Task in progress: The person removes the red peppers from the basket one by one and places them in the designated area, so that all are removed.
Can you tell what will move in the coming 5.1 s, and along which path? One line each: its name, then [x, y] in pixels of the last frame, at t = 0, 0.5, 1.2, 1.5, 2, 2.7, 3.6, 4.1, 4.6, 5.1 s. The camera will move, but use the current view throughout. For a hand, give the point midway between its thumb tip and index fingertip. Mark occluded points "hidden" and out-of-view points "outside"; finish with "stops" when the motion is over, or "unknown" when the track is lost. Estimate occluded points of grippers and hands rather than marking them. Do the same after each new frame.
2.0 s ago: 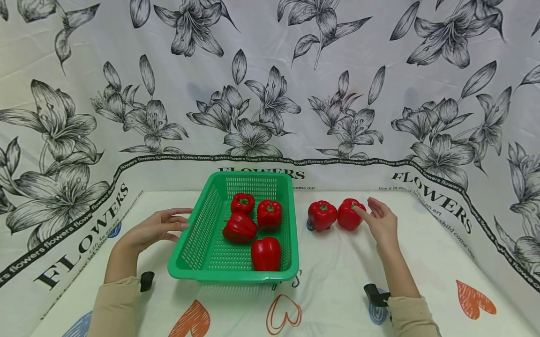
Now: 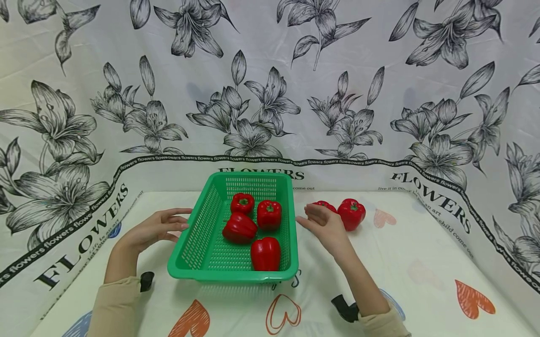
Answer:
right hand: [297, 213] [281, 218] [265, 221] [260, 227] [254, 234] [251, 243] [249, 249] [249, 252] [249, 247] [247, 255]

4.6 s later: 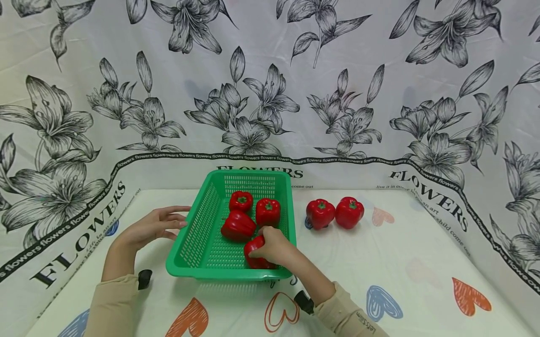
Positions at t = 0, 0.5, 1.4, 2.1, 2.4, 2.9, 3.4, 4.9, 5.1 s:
red bell pepper: [259, 253] [255, 253] [250, 250] [256, 236] [270, 226] [296, 210] [322, 203] [383, 200] [384, 203]
right hand: [247, 245] [246, 254] [242, 243] [252, 225] [269, 216] [297, 204] [325, 195] [387, 195] [388, 199]

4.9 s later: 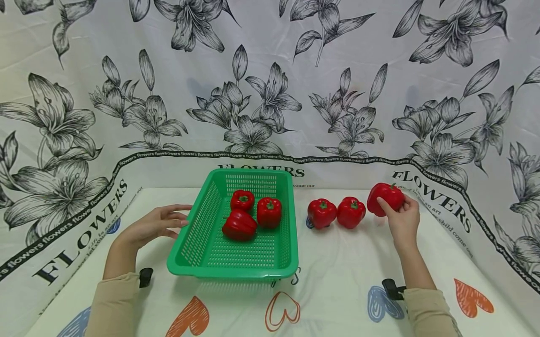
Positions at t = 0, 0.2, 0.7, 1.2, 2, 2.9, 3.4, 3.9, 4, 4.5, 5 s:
red bell pepper: [385, 200] [386, 203] [384, 210] [380, 212] [381, 214] stops
right hand: [390, 195] [390, 199] [388, 207] [384, 208] [384, 213] [385, 208] [371, 198] [342, 195] [335, 195] [304, 196] [287, 198]

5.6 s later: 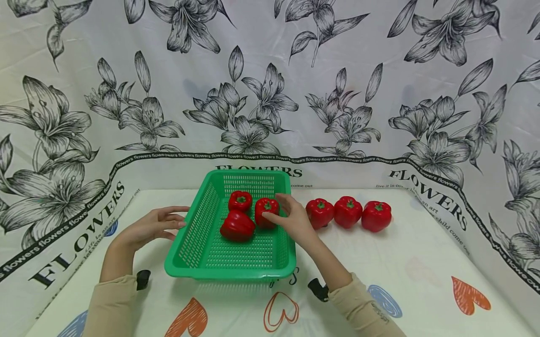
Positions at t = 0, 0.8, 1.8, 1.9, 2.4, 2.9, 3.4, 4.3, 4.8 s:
right hand: [264, 204] [242, 213] [231, 220] [231, 219] [229, 220] [228, 224] [227, 228] [228, 226] [227, 222]

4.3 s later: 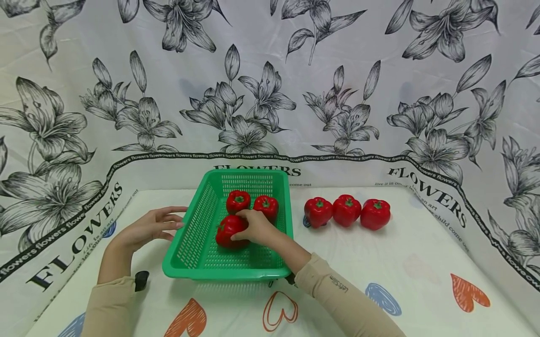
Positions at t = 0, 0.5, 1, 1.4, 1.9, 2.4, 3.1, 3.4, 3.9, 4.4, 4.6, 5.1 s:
red bell pepper: [232, 231] [229, 228] [231, 225] [241, 218] [261, 214] [285, 210] [309, 219] [313, 225] [316, 232] [318, 236] [318, 237] [323, 236]
right hand: [226, 226] [225, 222] [230, 219] [244, 214] [266, 212] [293, 210] [317, 220] [320, 225] [322, 231] [323, 233] [323, 233] [327, 234]

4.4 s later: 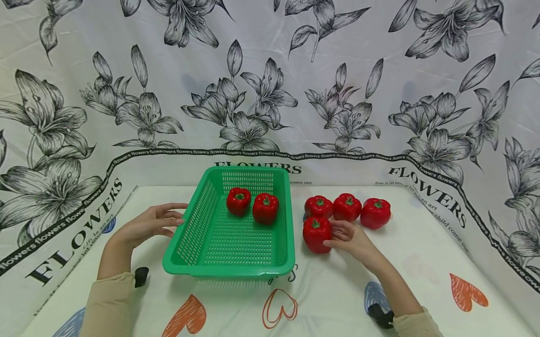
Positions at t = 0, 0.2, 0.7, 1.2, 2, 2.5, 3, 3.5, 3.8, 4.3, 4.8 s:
red bell pepper: [318, 234] [318, 235] [323, 234] [322, 237] [306, 242] [306, 243] [313, 242] [307, 241] [306, 241] [317, 244] [322, 235]
right hand: [323, 231] [323, 231] [328, 233] [331, 231] [305, 232] [295, 238] [307, 238] [297, 238] [294, 237] [316, 238] [324, 232]

